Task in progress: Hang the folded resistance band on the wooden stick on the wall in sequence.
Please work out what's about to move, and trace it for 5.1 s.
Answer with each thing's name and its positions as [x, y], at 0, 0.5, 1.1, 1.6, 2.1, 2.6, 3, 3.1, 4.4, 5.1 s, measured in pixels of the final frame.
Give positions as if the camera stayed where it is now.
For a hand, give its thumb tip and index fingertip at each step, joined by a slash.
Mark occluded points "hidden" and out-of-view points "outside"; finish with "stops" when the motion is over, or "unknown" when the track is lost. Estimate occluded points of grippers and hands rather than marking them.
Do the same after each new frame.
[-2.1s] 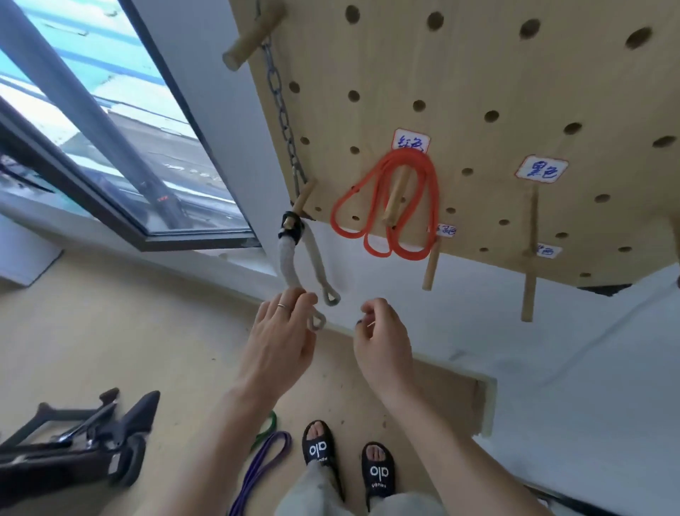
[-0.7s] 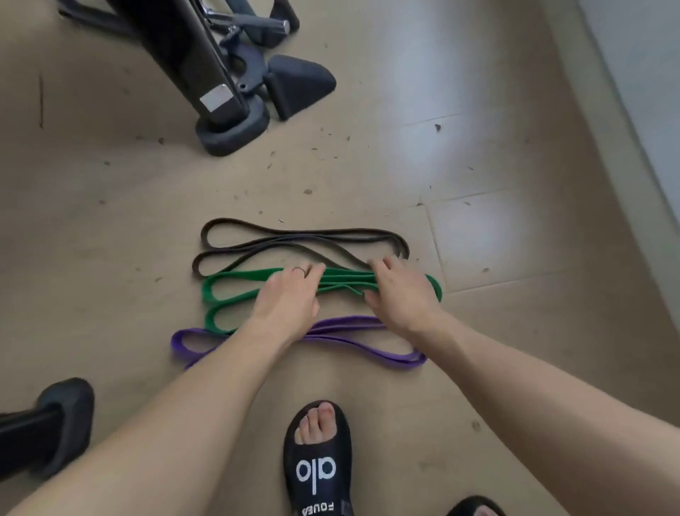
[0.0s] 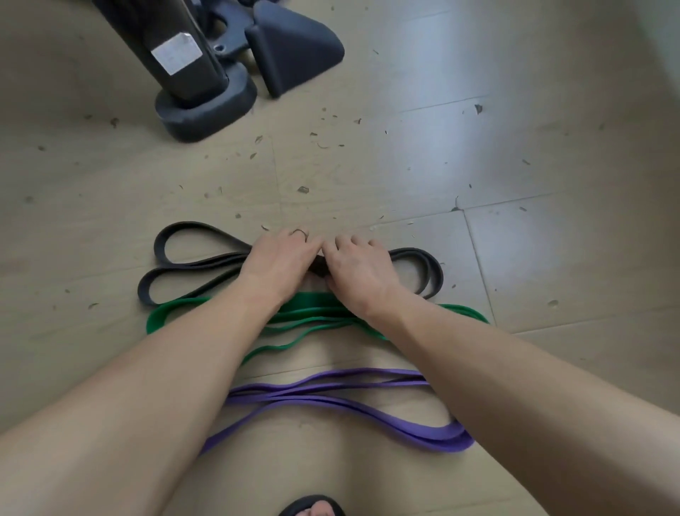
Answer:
left hand: [301, 252]/[312, 240] [325, 183]/[355, 135] unknown
right hand: [333, 263]/[330, 246] [419, 190]/[415, 173] unknown

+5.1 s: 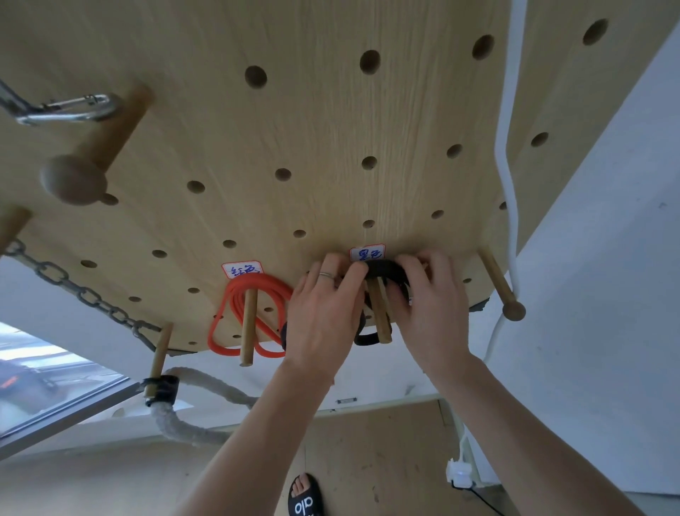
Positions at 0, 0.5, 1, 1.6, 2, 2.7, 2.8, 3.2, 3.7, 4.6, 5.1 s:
black resistance band: [380, 268] [381, 264] [380, 266] [378, 267] [376, 269] [369, 269] [368, 268] [369, 270] [371, 271] [362, 269] [364, 272]
left hand: [351, 284]/[354, 272] [362, 269]/[359, 269] [359, 287]/[361, 270] [361, 299]/[357, 263] [363, 314]/[350, 313] [359, 317]/[346, 311] [355, 309]/[337, 308] [362, 308]/[346, 309] [360, 318]/[348, 309] [366, 290]/[376, 257] [370, 284]/[381, 260]
right hand: [393, 279]/[398, 264] [393, 280]/[393, 267] [387, 281]/[393, 267] [385, 290]/[398, 291] [390, 291]/[401, 295] [393, 291]/[401, 292] [391, 292]/[401, 291] [387, 295]/[401, 288] [387, 296]/[399, 289] [376, 310]/[382, 306] [366, 301]/[364, 299]

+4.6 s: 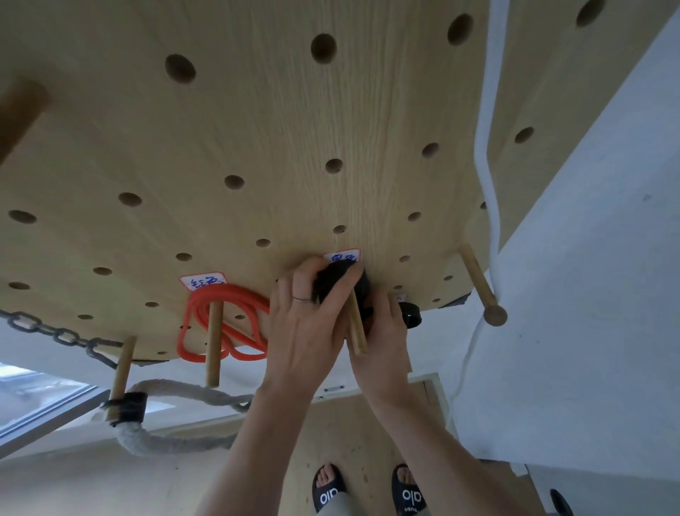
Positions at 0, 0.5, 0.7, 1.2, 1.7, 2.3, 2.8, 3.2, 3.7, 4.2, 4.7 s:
black resistance band: [338, 272] [341, 275] [342, 275] [352, 281] [362, 283] [361, 285] [360, 285] [360, 286] [356, 280] stops
left hand: [341, 297]/[351, 262] [346, 289]/[356, 265] [349, 290]/[357, 265] [363, 293]/[356, 265] [358, 289]/[354, 266] [357, 293]/[351, 266] [356, 304]/[350, 267] [345, 303]/[353, 267] [329, 314]/[346, 280] [318, 327]/[302, 315] [329, 317]/[310, 304]
right hand: [354, 313]/[360, 309] [344, 304]/[343, 301] [338, 315]/[342, 298] [363, 303]/[384, 299] [362, 327]/[382, 317] [365, 327]/[363, 330] [362, 332]/[360, 330] [344, 359]/[351, 344] [343, 350]/[353, 334] [338, 354]/[348, 343] [345, 352]/[339, 353]

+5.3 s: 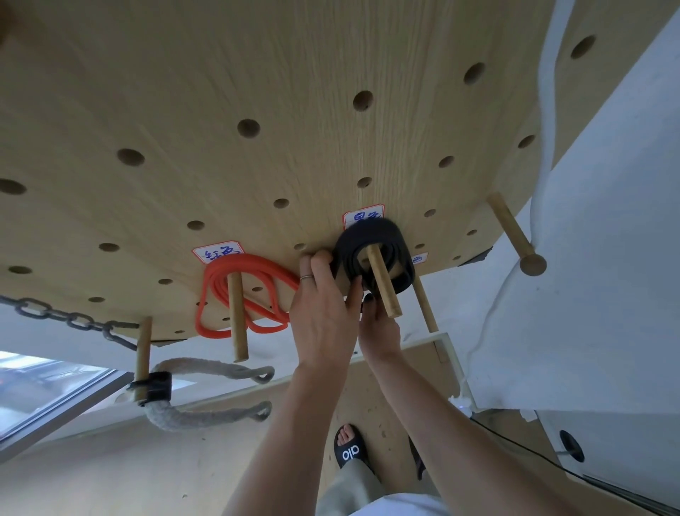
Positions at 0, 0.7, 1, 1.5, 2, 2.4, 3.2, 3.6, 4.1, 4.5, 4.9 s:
black resistance band: [371, 240] [367, 240] [366, 240] [367, 238] [374, 237] [378, 238] [362, 237] [363, 237] [364, 235] [357, 236] [365, 247]
left hand: [358, 277]/[331, 265] [362, 280]/[328, 265] [353, 271]/[327, 271] [350, 249]/[341, 231] [359, 240]/[363, 224] [360, 238]/[367, 222] [343, 267]/[342, 235] [349, 273]/[346, 234] [354, 273]/[347, 231] [347, 293]/[345, 253] [305, 398]/[301, 391]
right hand: [372, 305]/[359, 310] [390, 319]/[382, 307] [382, 305]/[373, 296] [385, 297]/[376, 286] [409, 286]/[403, 269] [407, 290]/[400, 261] [383, 253]/[395, 231] [377, 252]/[398, 235] [381, 271]/[411, 243] [387, 299]/[405, 284] [335, 395]/[344, 392]

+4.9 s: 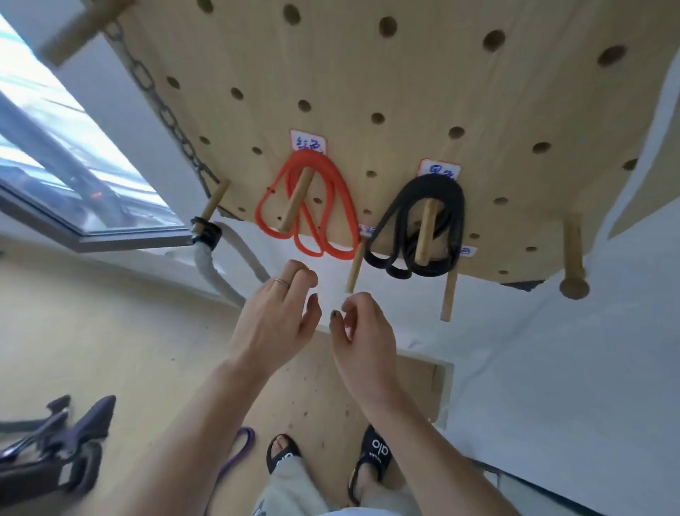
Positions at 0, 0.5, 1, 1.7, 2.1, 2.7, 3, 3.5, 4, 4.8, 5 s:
purple resistance band: [234, 455] [234, 455] [234, 455] [223, 479] [179, 451] [215, 328] [293, 305] [398, 313] [431, 318] [431, 299] [432, 294]
left hand: [310, 298]/[311, 288] [117, 428]/[107, 414] [181, 499]/[166, 484] [211, 490]/[206, 487] [158, 477]/[144, 480] [159, 371]/[142, 365] [242, 337]/[238, 319] [390, 339]/[387, 320] [432, 335]/[434, 316] [433, 304]/[441, 288] [431, 297]/[439, 280]
right hand: [334, 313]/[342, 313] [146, 419]/[146, 395] [197, 482]/[183, 463] [212, 472]/[207, 469] [162, 452]/[160, 446] [201, 335]/[199, 333] [294, 332]/[287, 328] [409, 353]/[404, 336] [468, 313]/[460, 328] [459, 291]/[457, 303] [460, 289]/[458, 300]

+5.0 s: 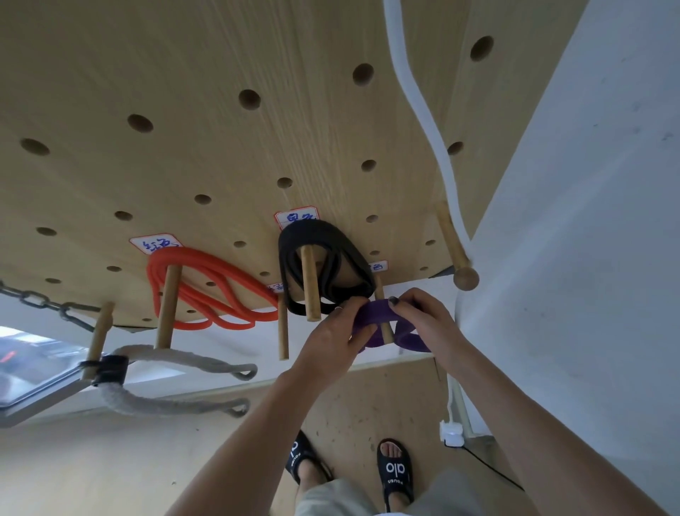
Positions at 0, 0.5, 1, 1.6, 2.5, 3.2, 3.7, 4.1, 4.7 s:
purple resistance band: [379, 311] [380, 300] [380, 300] [387, 295] [384, 298] [388, 296] [386, 301] [386, 298] [325, 350]
left hand: [369, 323]/[370, 302] [368, 313]/[365, 295] [369, 316]/[355, 296] [365, 310]/[365, 295] [367, 309]/[363, 299] [360, 324]/[372, 300] [373, 307]/[374, 297] [374, 310]/[372, 295] outside
right hand: [392, 303]/[395, 315] [387, 288]/[380, 294] [387, 289]/[379, 298] [392, 285]/[389, 289] [390, 311]/[383, 282] [391, 307]/[386, 284] [396, 301]/[386, 288] [397, 306]/[388, 283] [221, 485]/[196, 466]

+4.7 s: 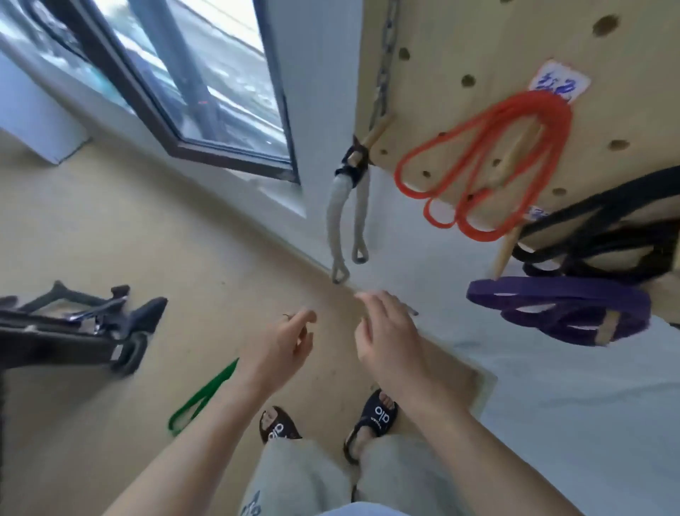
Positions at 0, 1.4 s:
green resistance band: [205, 396] [227, 371]
left hand: [307, 335]/[313, 325] [225, 380]/[223, 375]
right hand: [365, 324]/[357, 295] [237, 363]/[232, 363]

